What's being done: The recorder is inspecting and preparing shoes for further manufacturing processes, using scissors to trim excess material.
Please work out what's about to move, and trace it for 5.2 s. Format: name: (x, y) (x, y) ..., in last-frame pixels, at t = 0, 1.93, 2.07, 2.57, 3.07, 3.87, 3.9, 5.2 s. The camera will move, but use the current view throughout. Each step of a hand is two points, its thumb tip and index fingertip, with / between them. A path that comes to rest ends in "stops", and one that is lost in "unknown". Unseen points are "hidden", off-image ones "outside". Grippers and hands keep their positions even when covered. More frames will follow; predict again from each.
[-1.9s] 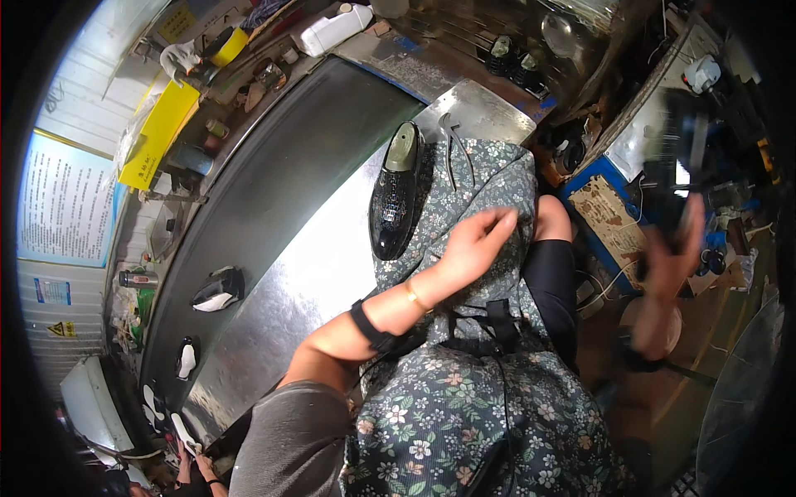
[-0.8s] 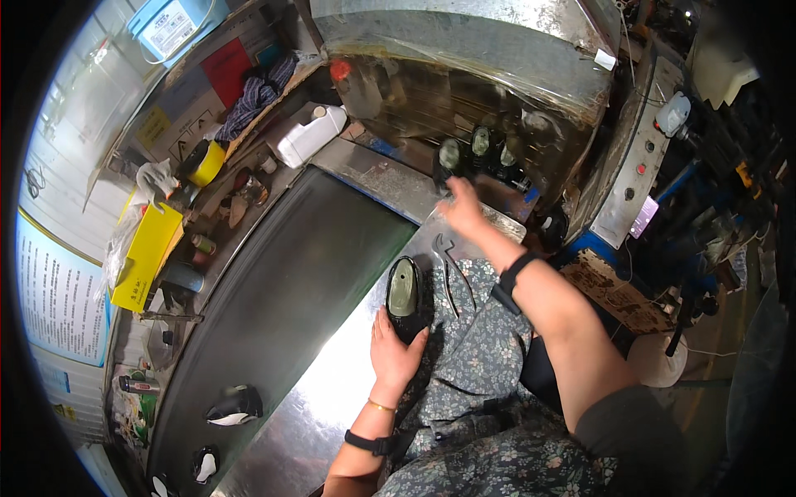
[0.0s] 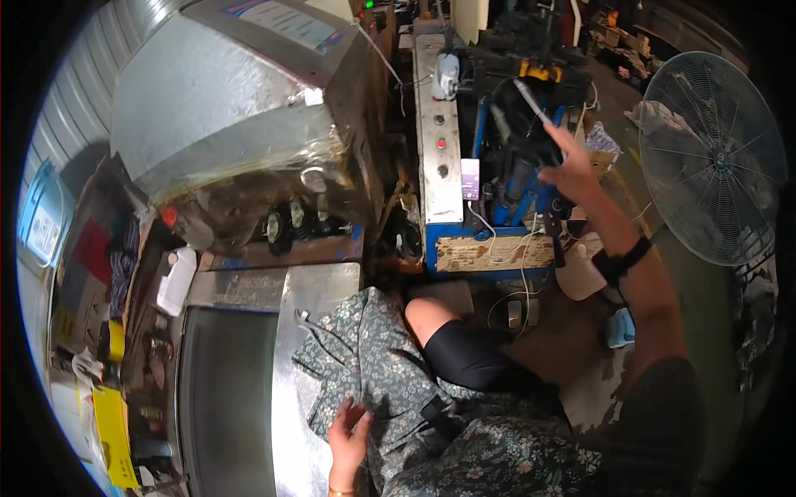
black leather shoe on a green last: (529, 124) hidden hidden hidden hidden hidden hidden (555, 145)
black leather shoe with white insole: hidden outside outside (258, 445) (414, 405) (398, 378) (400, 378) (383, 386)
left hand: (369, 415)/(352, 399) (240, 491)/(246, 493) (238, 481)/(232, 481) (275, 454)/(271, 454) (429, 395)/(410, 356) (373, 340)/(358, 327) (375, 343)/(361, 332) (356, 356)/(355, 369)
right hand: (543, 171)/(545, 124) (519, 192)/(517, 171) (500, 261)/(496, 243) (393, 321)/(380, 309) (446, 422)/(427, 394) (412, 356)/(412, 363) (413, 350)/(411, 360) (379, 366)/(388, 341)

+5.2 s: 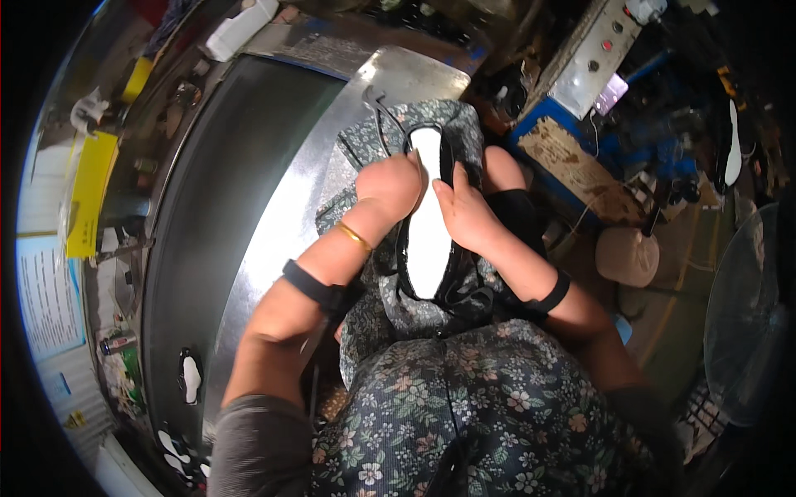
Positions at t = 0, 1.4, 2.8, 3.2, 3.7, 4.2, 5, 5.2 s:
black leather shoe on a green last: (729, 147) (729, 147) (488, 281) (381, 50) (368, 19) stops
black leather shoe with white insole: (427, 214) (395, 198) (344, 167) (344, 167) (328, 178) (558, 92) (728, 129) (728, 127)
left hand: (419, 163)/(404, 178) (402, 215)/(360, 186) (436, 239)/(435, 211) (294, 252)/(298, 253) (320, 205)/(335, 205) (408, 221)/(414, 195) (421, 236)/(422, 225) (424, 242)/(426, 231)
right hand: (438, 189)/(458, 169) (493, 88)/(480, 80) (524, 257)/(495, 233) (398, 33)/(400, 25) (360, 197)/(346, 155) (580, 175)/(591, 122) (703, 141)/(722, 125) (704, 142)/(720, 126)

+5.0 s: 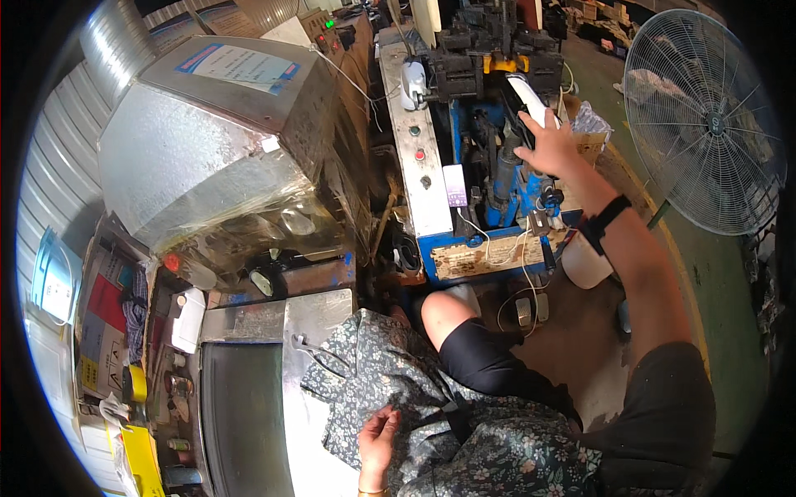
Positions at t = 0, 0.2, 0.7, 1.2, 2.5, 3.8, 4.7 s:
black leather shoe with white insole: (527, 109) (525, 109) (514, 92) (509, 79) (542, 124) stops
black leather shoe with white insole: outside outside outside outside outside (358, 439) (361, 426)
left hand: (392, 419)/(390, 410) (398, 421)/(397, 411) (391, 423)/(390, 416) outside outside (363, 355)/(382, 353) (374, 382)/(364, 369)
right hand: (523, 148)/(524, 112) (525, 147)/(523, 116) (518, 126)/(512, 98) (510, 103)/(505, 75) (518, 313)/(515, 302) (382, 404)/(372, 375) (398, 370)/(396, 389)

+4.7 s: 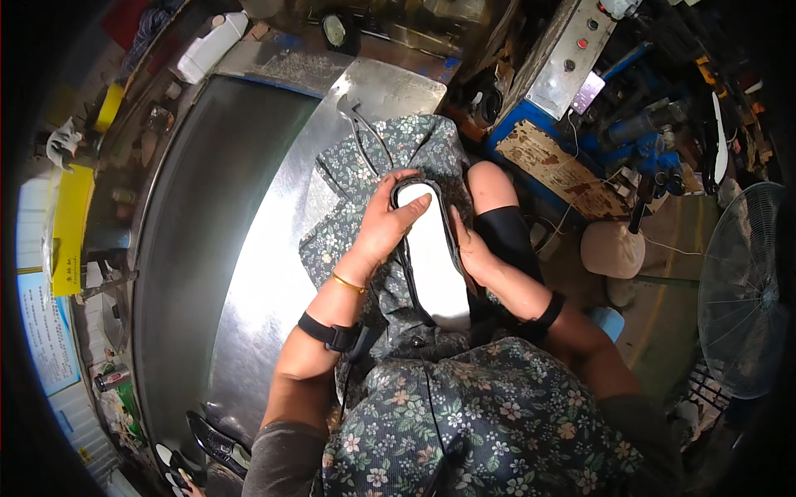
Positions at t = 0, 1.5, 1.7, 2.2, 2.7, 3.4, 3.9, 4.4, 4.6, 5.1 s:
black leather shoe with white insole: (432, 255) (425, 243) (449, 279) (472, 291) (477, 276) (486, 276) (487, 273) (489, 284) (486, 280) (483, 276)
metal lasting pliers: (359, 129) (359, 129) (359, 129) (356, 120) (508, 193) (525, 297) (502, 285) (516, 306) (523, 266) (516, 256)
left hand: (427, 202)/(419, 179) (389, 220)/(371, 205) (384, 224)/(367, 170) (457, 295)/(449, 263) (453, 288)/(448, 262) (465, 290)/(461, 260) (468, 293)/(463, 250) (491, 285)/(471, 251) (487, 287)/(461, 260) (487, 295)/(447, 266)
right hand: (455, 205)/(429, 224) (431, 243)/(444, 199) (467, 278)/(440, 233) (354, 152)/(365, 139) (513, 235)/(519, 249) (546, 321)/(549, 322) (519, 305)/(528, 293) (535, 327)/(547, 317) (525, 307)/(536, 303) (519, 282)/(532, 286)

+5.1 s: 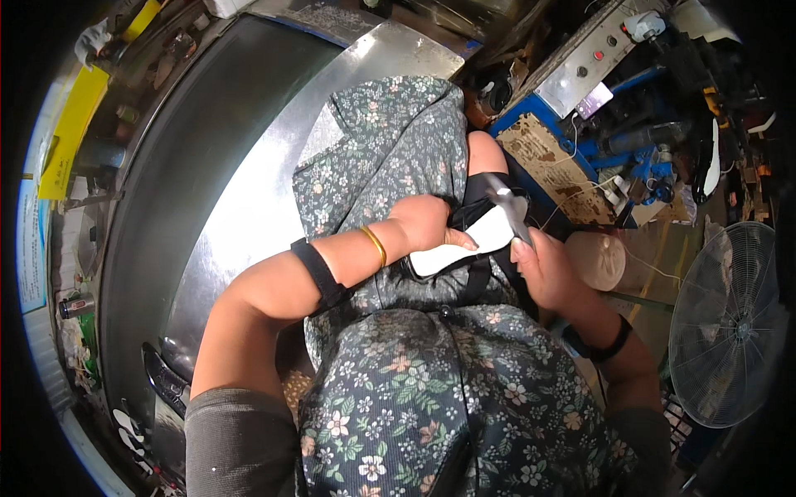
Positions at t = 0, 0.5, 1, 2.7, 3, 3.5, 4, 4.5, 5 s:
black leather shoe with white insole: (709, 159) (709, 159) (709, 159) (658, 147) (435, 133) (455, 191) (478, 89) (435, 6) (435, 6)
black leather shoe with white insole: (470, 237) (465, 233) (465, 244) (267, 203) (267, 203) (267, 203) (267, 203) (254, 203) (247, 248)
metal lasting pliers: (510, 209) (463, 226) (546, 250) (360, 105) stops
left hand: (473, 252)/(436, 222) (421, 271)/(406, 225) (513, 219)/(481, 200) (399, 213)/(395, 188) (385, 110)/(395, 101) (441, 149)/(440, 156) (243, 275)/(242, 270) (244, 236)/(251, 243) (232, 243)/(246, 230)
right hand: (508, 239)/(519, 248) (467, 256)/(481, 263) (557, 248)/(534, 259) (657, 154)/(676, 141) (460, 213)/(488, 141) (502, 131)/(465, 137) (534, 102)/(530, 89) (306, 202)/(287, 167) (307, 251)/(274, 202)

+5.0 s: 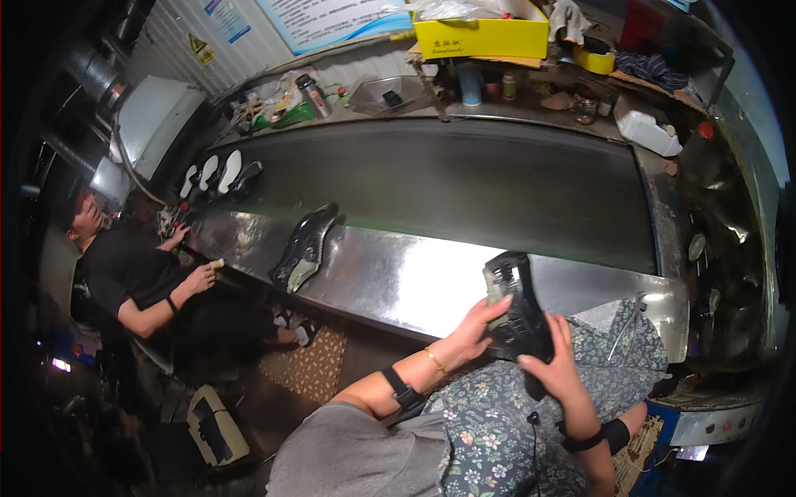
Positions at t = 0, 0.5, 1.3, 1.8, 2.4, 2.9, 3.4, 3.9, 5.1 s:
black leather shoe with white insole: (519, 317) (581, 354) (577, 348) (576, 344) (579, 349) hidden hidden hidden hidden
left hand: (511, 296)/(519, 299) (529, 316)/(521, 285) (492, 318)/(486, 291) (492, 317)/(487, 288) (492, 319)/(487, 291) (476, 306)/(471, 282) (485, 303)/(487, 278) (489, 301)/(485, 277) (482, 296)/(477, 273)
right hand: (527, 357)/(553, 314) (581, 380)/(600, 346) (573, 379)/(593, 350) stops

